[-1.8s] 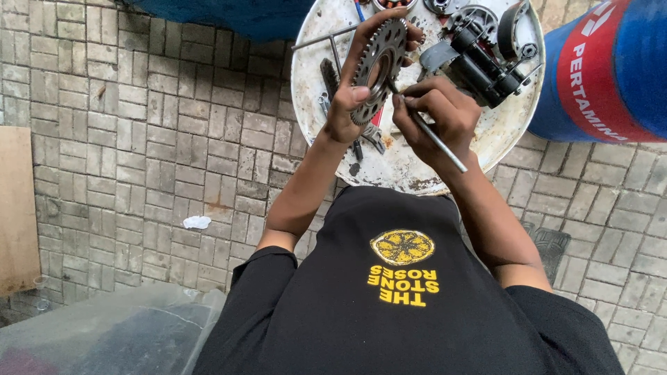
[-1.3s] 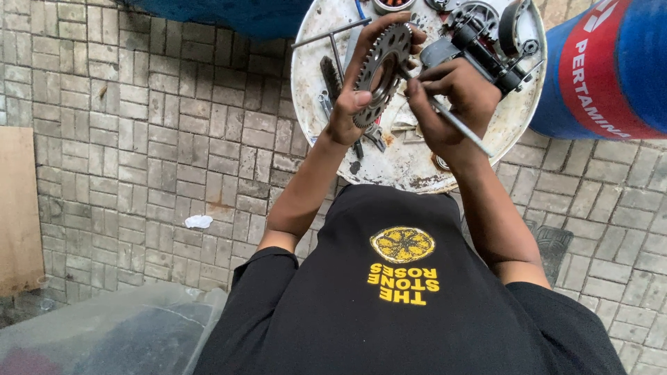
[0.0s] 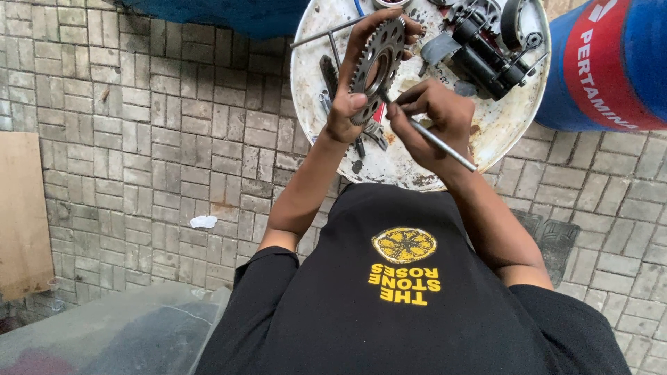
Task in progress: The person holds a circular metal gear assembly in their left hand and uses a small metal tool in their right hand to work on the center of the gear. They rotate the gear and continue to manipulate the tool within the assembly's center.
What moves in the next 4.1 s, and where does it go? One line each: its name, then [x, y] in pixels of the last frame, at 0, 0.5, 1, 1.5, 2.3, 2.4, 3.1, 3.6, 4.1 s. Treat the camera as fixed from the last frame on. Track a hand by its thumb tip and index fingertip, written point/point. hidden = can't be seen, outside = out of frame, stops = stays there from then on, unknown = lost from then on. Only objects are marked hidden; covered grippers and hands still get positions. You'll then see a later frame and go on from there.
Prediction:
round metal gear with holes: [376, 70] [378, 74] [361, 76] [354, 75] [369, 72] [371, 74] [389, 84] [381, 80] [383, 84]
slim silver metal tool: [429, 135] [434, 144] [459, 104] hidden hidden hidden hidden hidden hidden
dirty white rag: [405, 124] [405, 124] [405, 124] [405, 124] [439, 89] [454, 83] [443, 89] [397, 103] [407, 91]
left hand: [366, 95]/[389, 19] [364, 121]/[387, 38] [345, 110]/[366, 32] [325, 84]/[349, 89] [338, 76]/[372, 55] [344, 78]/[386, 30] [371, 103]/[404, 34] [367, 108]/[391, 35] [366, 106]/[400, 35]
right hand: [387, 103]/[408, 119] [394, 110]/[414, 129] [427, 67]/[440, 76] [436, 88]/[438, 75] [468, 59]/[468, 79] [476, 58]/[471, 76] [399, 96]/[407, 97] [378, 128]/[384, 112] [389, 115]/[390, 108]

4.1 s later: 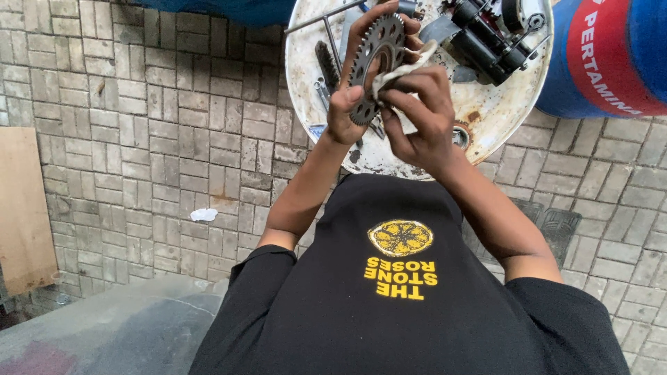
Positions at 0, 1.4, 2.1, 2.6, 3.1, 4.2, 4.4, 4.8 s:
round metal gear with holes: [375, 68] [365, 64] [366, 62] [369, 68] [354, 67] [353, 73] [357, 75] [359, 78]
slim silver metal tool: hidden hidden hidden hidden hidden [419, 63] [457, 79] [425, 100]
dirty white rag: [397, 73] [377, 55] [387, 67] [398, 91] [407, 54] stops
left hand: [358, 91]/[391, 15] [341, 72]/[377, 62] [354, 44]/[373, 12] [343, 38]/[368, 19] [323, 34]/[358, 22] [329, 49]/[366, 30] [341, 50]/[372, 35] [341, 52]/[378, 38]
right hand: [384, 102]/[384, 94] [366, 119]/[359, 61] [378, 103]/[380, 81] [406, 89]/[406, 94] [419, 90]/[420, 90] [426, 53]/[411, 45] [431, 61]/[414, 64] [402, 94]/[398, 86]

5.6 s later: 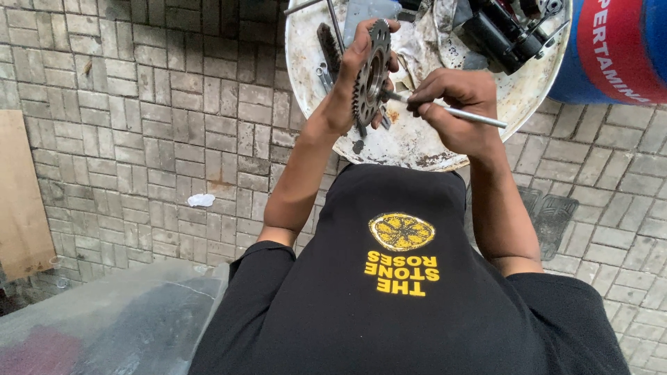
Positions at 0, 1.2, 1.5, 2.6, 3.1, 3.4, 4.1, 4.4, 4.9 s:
round metal gear with holes: [371, 73] [371, 75] [374, 79] [374, 81] [377, 83] [378, 86] [374, 83] [380, 85] [387, 89]
slim silver metal tool: [445, 109] [447, 104] [449, 94] [445, 94] [455, 89] [454, 96] [460, 96] [454, 102] [445, 118]
left hand: [359, 44]/[393, 31] [352, 55]/[396, 33] [353, 54]/[403, 40] [356, 52]/[402, 45] [357, 52]/[404, 51] [357, 54]/[405, 51] [350, 47]/[406, 46] [363, 59]/[408, 48] [380, 58]/[410, 53]
right hand: [416, 99]/[411, 104] [418, 93]/[414, 97] [418, 87]/[420, 80] [415, 80]/[415, 82] [422, 82]/[426, 81] [420, 88]/[424, 91] [417, 89]/[435, 89] [403, 85]/[407, 84] [402, 81]/[408, 85]

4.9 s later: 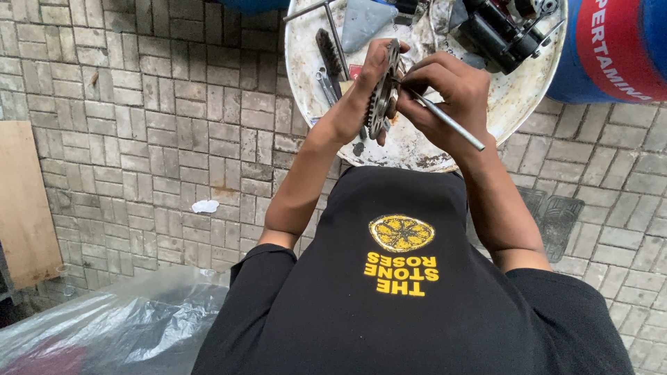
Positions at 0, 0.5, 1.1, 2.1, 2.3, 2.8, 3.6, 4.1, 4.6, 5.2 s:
round metal gear with holes: [384, 90] [384, 89] [381, 87] [377, 89] [380, 89] [380, 89] [381, 92] [378, 91] [373, 90] [383, 103]
slim silver metal tool: [442, 117] [439, 115] [429, 125] [429, 143] [439, 123] [449, 107] [445, 117] [441, 105] [422, 131] [449, 91]
left hand: [375, 58]/[406, 54] [376, 57]/[407, 53] [368, 56]/[411, 51] [378, 58]/[406, 52] [383, 64]/[409, 51] [387, 64]/[410, 53] [388, 71]/[412, 59] [383, 65]/[406, 51] [369, 54]/[399, 57] [364, 60]/[375, 40]
right hand: [398, 82]/[405, 85] [397, 75]/[408, 84] [395, 73]/[407, 84] [383, 115]/[395, 123] [391, 94]/[405, 102] [390, 108]/[402, 113] [386, 112]/[399, 119] [391, 77]/[404, 93] [386, 91]/[404, 102] [404, 62]/[402, 53]

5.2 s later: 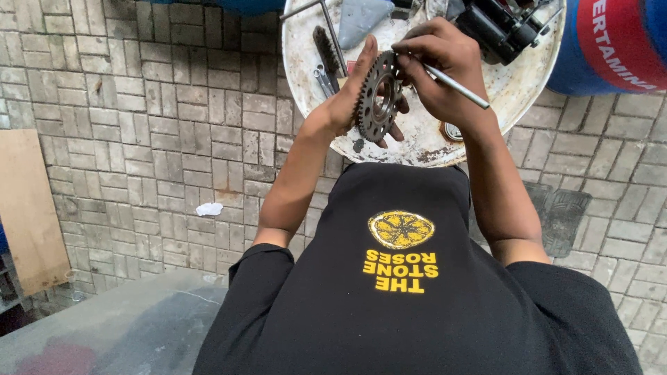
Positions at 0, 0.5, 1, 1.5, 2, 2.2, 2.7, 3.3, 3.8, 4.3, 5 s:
round metal gear with holes: [379, 96] [377, 101] [382, 74] [360, 75] [363, 75] [365, 73] [360, 72] [362, 67] stops
slim silver metal tool: [445, 80] [427, 90] [445, 70] [460, 76] [433, 100] [428, 112] [418, 120] [417, 129] [415, 127] [416, 129] [432, 111]
left hand: [358, 52]/[370, 33] [362, 56]/[395, 54] [380, 128]/[392, 24] [344, 111]/[374, 18] [345, 112]/[380, 20] [355, 113]/[383, 24] [352, 113]/[380, 22] [351, 99]/[384, 16] [356, 98]/[384, 16] [355, 94]/[382, 17] [360, 92]/[388, 17]
right hand: [399, 52]/[397, 43] [384, 85]/[385, 62] [386, 64]/[396, 58] [398, 80]/[403, 81] [375, 83]/[383, 78] [374, 87]/[384, 84] [371, 91]/[376, 89] [372, 88]/[375, 92] [369, 91]/[375, 95] [372, 89]/[377, 93] [364, 103]/[376, 105]

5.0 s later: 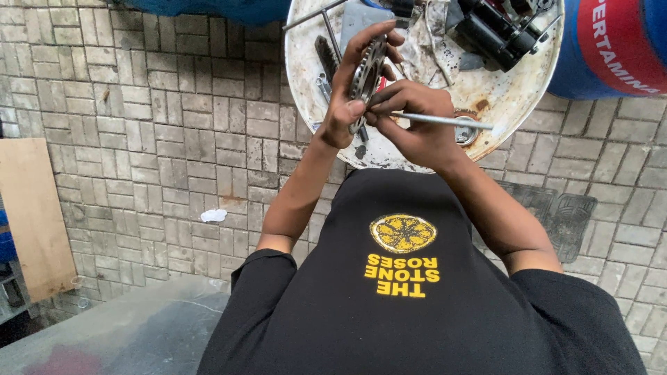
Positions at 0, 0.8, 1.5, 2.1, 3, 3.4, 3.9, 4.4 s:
round metal gear with holes: [367, 79] [358, 74] [363, 83] [362, 91] [358, 88] [356, 87] [364, 96] [369, 94]
slim silver metal tool: [432, 119] [415, 127] [434, 109] [423, 114] [409, 133] [412, 125] [426, 90] [441, 78]
left hand: [361, 102]/[388, 30] [354, 102]/[372, 27] [362, 82]/[379, 26] [357, 59]/[387, 55] [355, 55]/[379, 55] [350, 49]/[379, 55] [362, 57]/[385, 73] [349, 53]/[386, 62]
right hand: [366, 112]/[377, 114] [363, 103]/[372, 109] [378, 88]/[385, 94] [376, 87]/[385, 87] [370, 95]/[377, 102] [371, 98]/[380, 101] [374, 85]/[384, 90] [379, 79]/[396, 86]

